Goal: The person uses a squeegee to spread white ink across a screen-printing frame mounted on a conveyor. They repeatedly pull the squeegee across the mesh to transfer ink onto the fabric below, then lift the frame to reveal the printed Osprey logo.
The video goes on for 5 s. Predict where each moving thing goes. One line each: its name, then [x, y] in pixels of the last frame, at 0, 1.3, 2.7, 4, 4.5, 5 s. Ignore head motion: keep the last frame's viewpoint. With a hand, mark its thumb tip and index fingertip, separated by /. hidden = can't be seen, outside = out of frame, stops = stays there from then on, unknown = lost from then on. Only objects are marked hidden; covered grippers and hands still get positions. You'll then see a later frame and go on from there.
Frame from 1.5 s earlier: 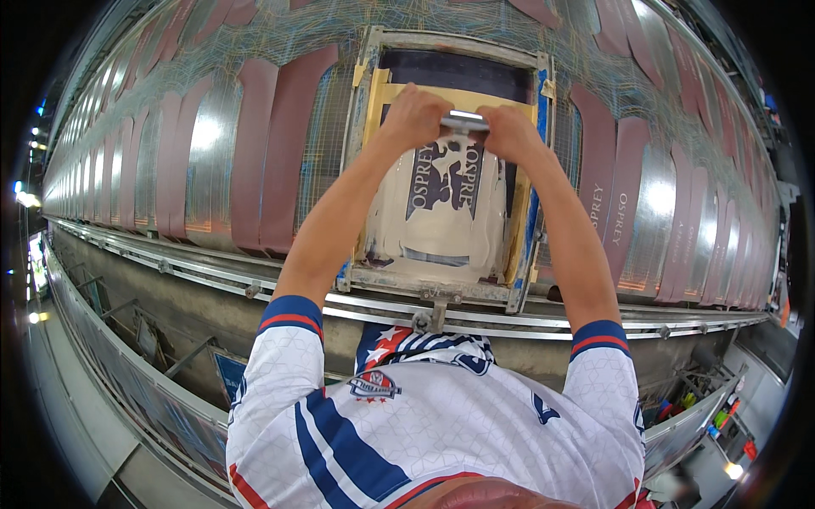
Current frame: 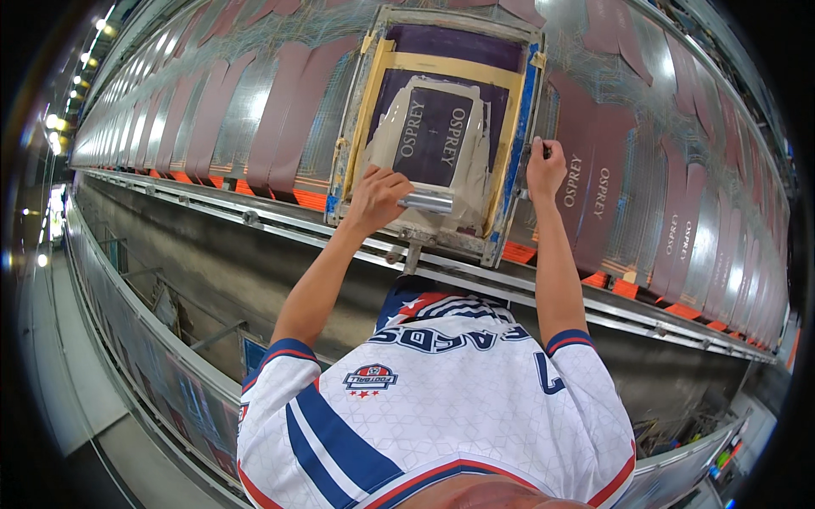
metal-handled squeegee: [420, 201] [428, 195] [426, 195] [303, 82] [282, 172] [314, 86]
screen-printing frame with Osprey stencil: [436, 131] [438, 132] [449, 138] [301, 115] stops
left hand: [405, 200]/[410, 194] [412, 189]/[418, 178] [406, 195]/[412, 185] [297, 92]/[295, 85] [276, 167]/[275, 159] [305, 95]/[302, 90]
right hand: [539, 139]/[539, 148] [450, 196]/[449, 186] [550, 141]/[554, 151] [309, 80]/[326, 74] [294, 172]/[294, 162] [324, 94]/[326, 89]

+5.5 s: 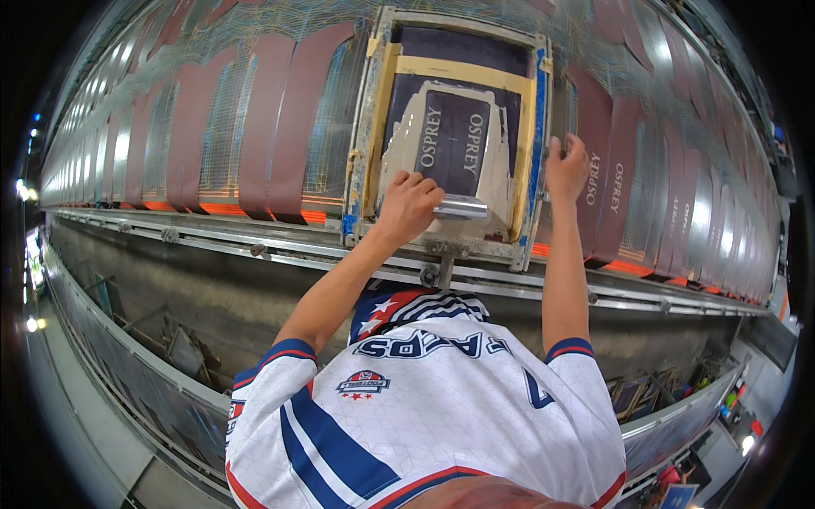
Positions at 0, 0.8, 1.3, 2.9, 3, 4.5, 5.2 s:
metal-handled squeegee: [453, 207] [292, 194] [298, 160] [300, 195] [300, 196] [296, 174] [314, 140]
screen-printing frame with Osprey stencil: [452, 135] [305, 121] [314, 122] [298, 127] [298, 127] [320, 129] [312, 123]
left hand: [430, 210]/[438, 199] [279, 202]/[281, 193] [281, 170]/[286, 159] [286, 199]/[287, 187] [286, 203]/[288, 189] [277, 184]/[284, 175] [297, 146]/[301, 137]
right hand: [545, 140]/[560, 137] [411, 103]/[417, 114] [410, 110]/[423, 113] [309, 187]/[322, 163] [309, 182]/[326, 156] [411, 124]/[420, 129] [330, 149]/[327, 135]

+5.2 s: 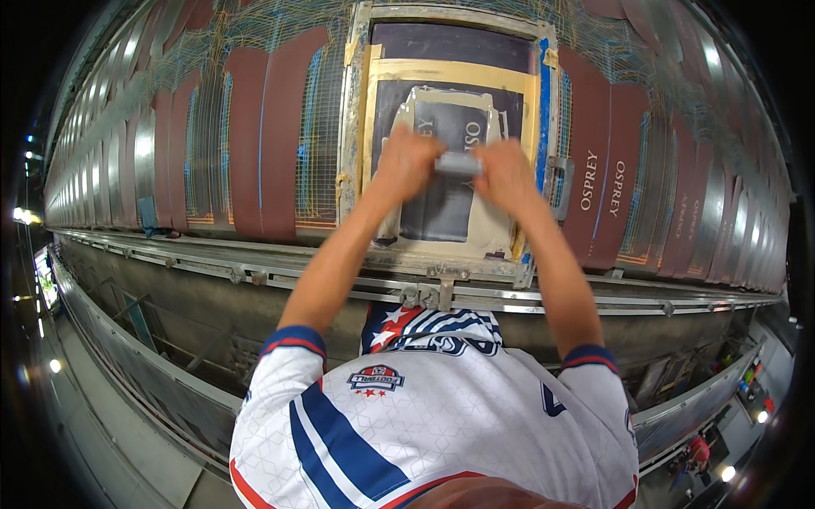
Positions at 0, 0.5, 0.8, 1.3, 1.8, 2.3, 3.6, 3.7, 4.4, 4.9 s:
metal-handled squeegee: [455, 163] [461, 95] [454, 161] [454, 223] [316, 204] [285, 245] [288, 119] [293, 91] [292, 216] [215, 211]
screen-printing frame with Osprey stencil: [448, 143] [448, 143] [448, 143] [453, 136] [326, 128] [298, 139] [287, 138] [287, 138] [306, 135] [221, 144]
left hand: [430, 167]/[436, 157] [446, 106]/[441, 93] [437, 168]/[437, 159] [423, 226]/[436, 212] [301, 211]/[303, 197] [274, 242]/[274, 233] [277, 130]/[278, 119] [281, 101]/[282, 91] [279, 223]/[279, 211] [208, 215]/[205, 207]
right hand: [476, 176]/[473, 159] [479, 112]/[480, 99] [479, 174]/[469, 157] [560, 140]/[566, 143] [436, 116]/[442, 122] [390, 115]/[400, 119] [306, 127]/[304, 116] [307, 99]/[310, 88] [402, 118]/[419, 120] [289, 117]/[302, 118]

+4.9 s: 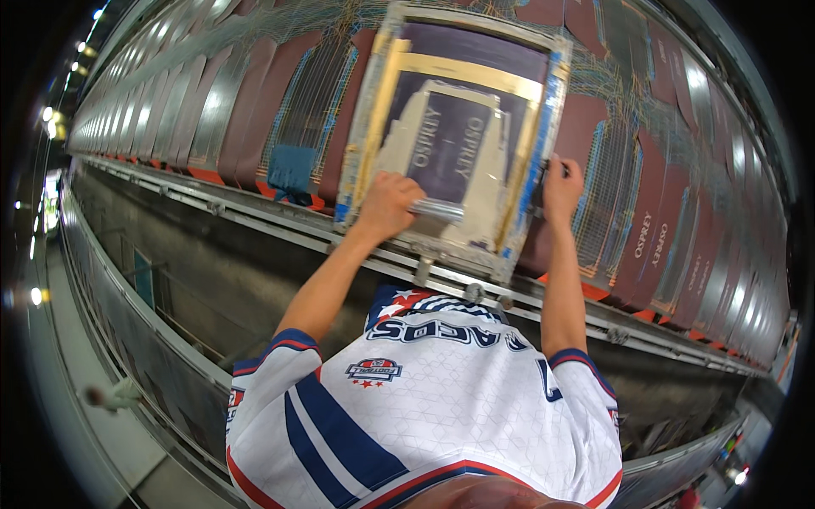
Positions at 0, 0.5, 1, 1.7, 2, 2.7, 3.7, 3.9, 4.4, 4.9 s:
metal-handled squeegee: [430, 209] [367, 189] [335, 190] [358, 198] [403, 192] [328, 156] [384, 152] [406, 98] [409, 84] [381, 193]
screen-printing frame with Osprey stencil: [453, 139] [389, 127] [410, 130] [388, 130] [395, 130] stops
left hand: [413, 209]/[420, 199] [354, 193]/[357, 183] [323, 192]/[336, 180] [336, 204]/[354, 187] [398, 182]/[411, 189] [328, 171]/[316, 166] [372, 161]/[374, 149] [393, 109]/[393, 96] [395, 91]/[396, 80] [364, 199]/[369, 185]
right hand: [553, 157]/[555, 162] [484, 140]/[488, 146] [462, 137]/[467, 145] [484, 141]/[486, 144] [491, 144]/[500, 147] [489, 136]/[497, 136] [489, 146]/[498, 145] [490, 151]/[499, 151] [415, 95]/[429, 87] [396, 203]/[399, 192]

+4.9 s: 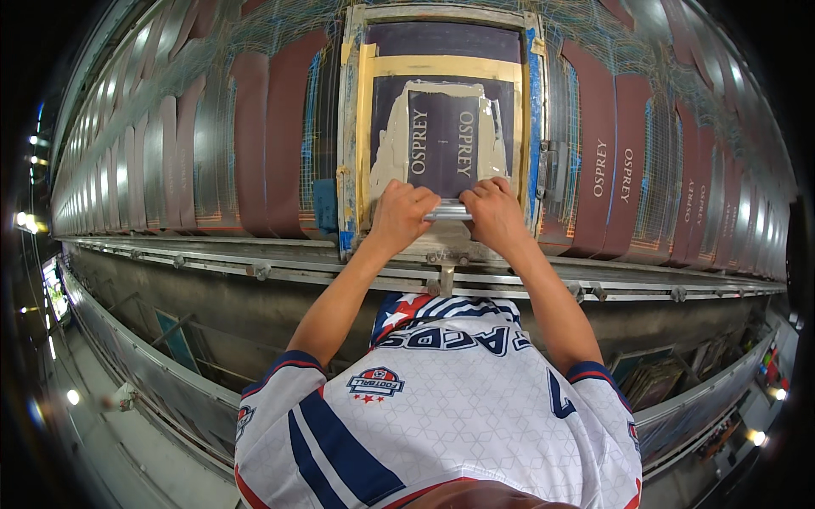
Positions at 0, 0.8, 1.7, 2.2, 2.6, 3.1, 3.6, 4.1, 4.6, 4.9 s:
metal-handled squeegee: [448, 211] [446, 201] [315, 196] [291, 229] [284, 116] [289, 176] [287, 94] [286, 205] [289, 201] [211, 201]
screen-printing frame with Osprey stencil: [443, 135] [443, 135] [328, 124] [310, 132] [291, 137] [291, 137] [291, 137] [291, 137] [318, 129] [234, 136]
left hand: [431, 222]/[434, 205] [429, 211]/[437, 192] [302, 202]/[302, 191] [275, 232]/[278, 219] [274, 125]/[270, 118] [274, 180]/[274, 172] [277, 104]/[274, 101] [276, 211]/[275, 202] [275, 208]/[276, 195] [209, 206]/[204, 198]
right hand: [466, 217]/[468, 206] [462, 210]/[469, 195] [425, 108]/[432, 110] [385, 114]/[398, 118] [311, 101]/[330, 88] [306, 178]/[300, 164] [296, 104]/[303, 94] [297, 205]/[302, 186] [398, 101]/[409, 109] [283, 119]/[290, 119]

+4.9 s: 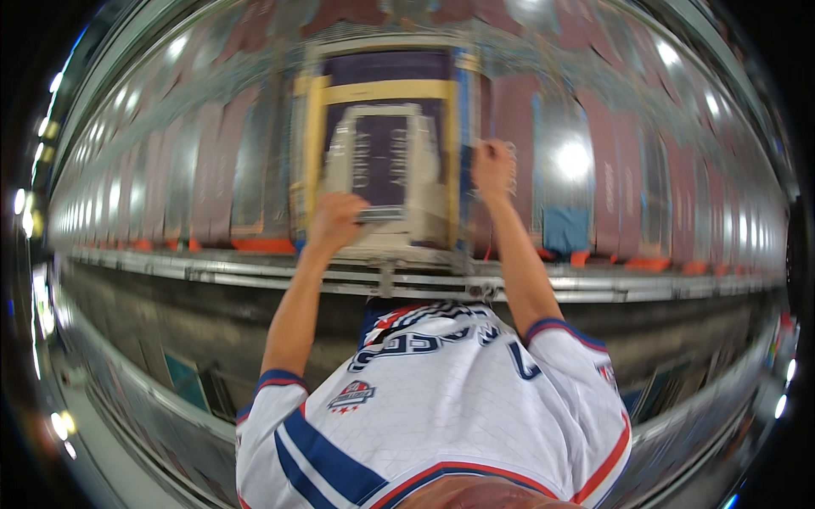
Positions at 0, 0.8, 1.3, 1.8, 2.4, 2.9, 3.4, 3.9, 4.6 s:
metal-handled squeegee: [374, 214] [336, 165] [342, 113] [343, 167] [335, 225] [345, 111] [335, 212] [340, 219] [224, 246]
screen-printing frame with Osprey stencil: [385, 150] [348, 161] [348, 163] [348, 163] [348, 163] [348, 163] [348, 163] [361, 163] [243, 168]
left hand: [368, 219]/[364, 209] [317, 173]/[324, 162] [331, 121]/[328, 117] [329, 171]/[326, 164] [321, 225]/[320, 219] [333, 120]/[331, 115] [321, 213]/[320, 204] [320, 224]/[324, 213] [218, 245]/[216, 238]
right hand: [479, 144]/[479, 147] [427, 144]/[442, 144] [356, 122]/[361, 114] [362, 171]/[363, 164] [352, 224]/[350, 215] [362, 119]/[364, 112] [354, 219]/[357, 205] [441, 136]/[451, 145] [296, 143]/[305, 151]

